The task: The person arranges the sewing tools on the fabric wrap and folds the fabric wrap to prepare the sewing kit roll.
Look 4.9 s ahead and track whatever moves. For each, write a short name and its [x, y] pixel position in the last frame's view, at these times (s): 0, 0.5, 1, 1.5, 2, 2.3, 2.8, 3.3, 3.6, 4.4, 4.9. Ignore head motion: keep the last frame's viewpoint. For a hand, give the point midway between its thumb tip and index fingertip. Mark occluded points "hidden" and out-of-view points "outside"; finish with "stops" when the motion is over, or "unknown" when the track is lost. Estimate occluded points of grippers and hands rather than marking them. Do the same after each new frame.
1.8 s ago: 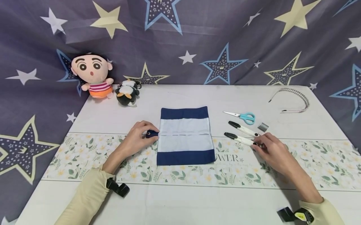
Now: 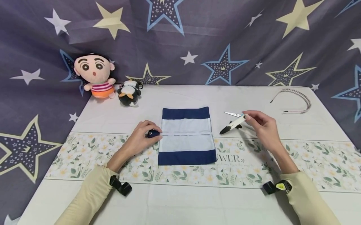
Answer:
white thread snips with black cap: [233, 124] [222, 120] [207, 120] [197, 119] [192, 120] [189, 122] [186, 125] [184, 129] [183, 131] [183, 136] [183, 136]
right hand: [241, 115] [229, 108] [212, 107] [201, 106] [194, 106] [190, 108] [185, 111] [181, 115] [180, 117] [179, 122] [179, 122]

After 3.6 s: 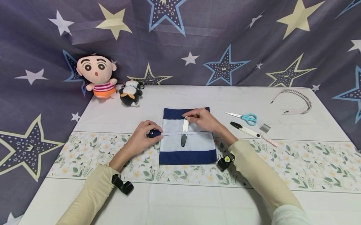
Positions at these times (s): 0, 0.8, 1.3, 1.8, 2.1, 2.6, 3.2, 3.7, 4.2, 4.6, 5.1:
right hand: [181, 117] [180, 122] [180, 122] [184, 120] [195, 118] [222, 120] [248, 126] [255, 134] stops

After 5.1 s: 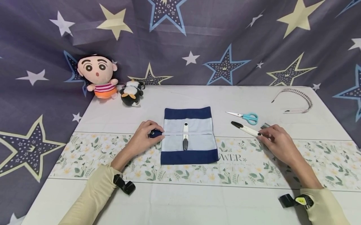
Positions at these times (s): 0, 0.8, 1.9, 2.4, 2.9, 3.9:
white thread snips with black cap: [246, 129] [246, 125] [235, 118] [227, 115] [212, 115] [191, 117]
right hand: [255, 135] [254, 125] [244, 110] [234, 106] [219, 104] [194, 104]

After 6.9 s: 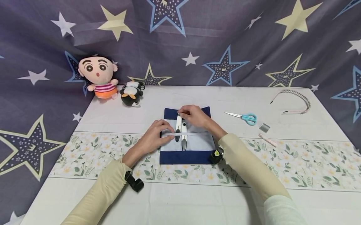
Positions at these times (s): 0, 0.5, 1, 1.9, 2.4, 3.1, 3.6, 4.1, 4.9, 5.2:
white thread snips with black cap: [178, 127] [178, 131] [178, 133] [177, 136] stops
left hand: [171, 135] [171, 135] [171, 135] [171, 135] [171, 135] [169, 133] [162, 133] stops
right hand: [175, 114] [174, 117] [174, 119] [173, 124] [175, 121] [205, 111] [230, 108] [248, 111] [250, 117] [250, 117]

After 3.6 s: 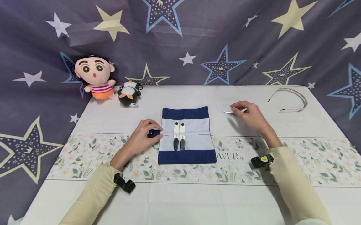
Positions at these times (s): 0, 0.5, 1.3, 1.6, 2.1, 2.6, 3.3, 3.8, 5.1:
scissors with turquoise handles: [236, 114] [236, 114] [240, 115] [240, 115] [240, 115] [240, 111] [232, 109] [223, 109] [203, 119]
right hand: [228, 107] [246, 110] [247, 116] [248, 115] [247, 112] [248, 106] [241, 101] [230, 101] [206, 106]

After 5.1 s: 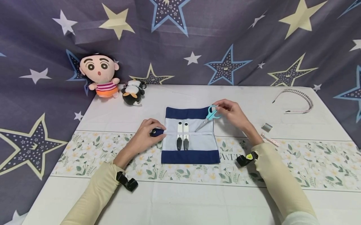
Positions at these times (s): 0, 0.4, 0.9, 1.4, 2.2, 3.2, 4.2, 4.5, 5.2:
scissors with turquoise handles: [208, 119] [205, 119] [202, 121] [198, 124] [196, 128] [195, 131] stops
right hand: [211, 107] [206, 107] [202, 109] [196, 111] [191, 115] [189, 119] [191, 118] [196, 116] [232, 110]

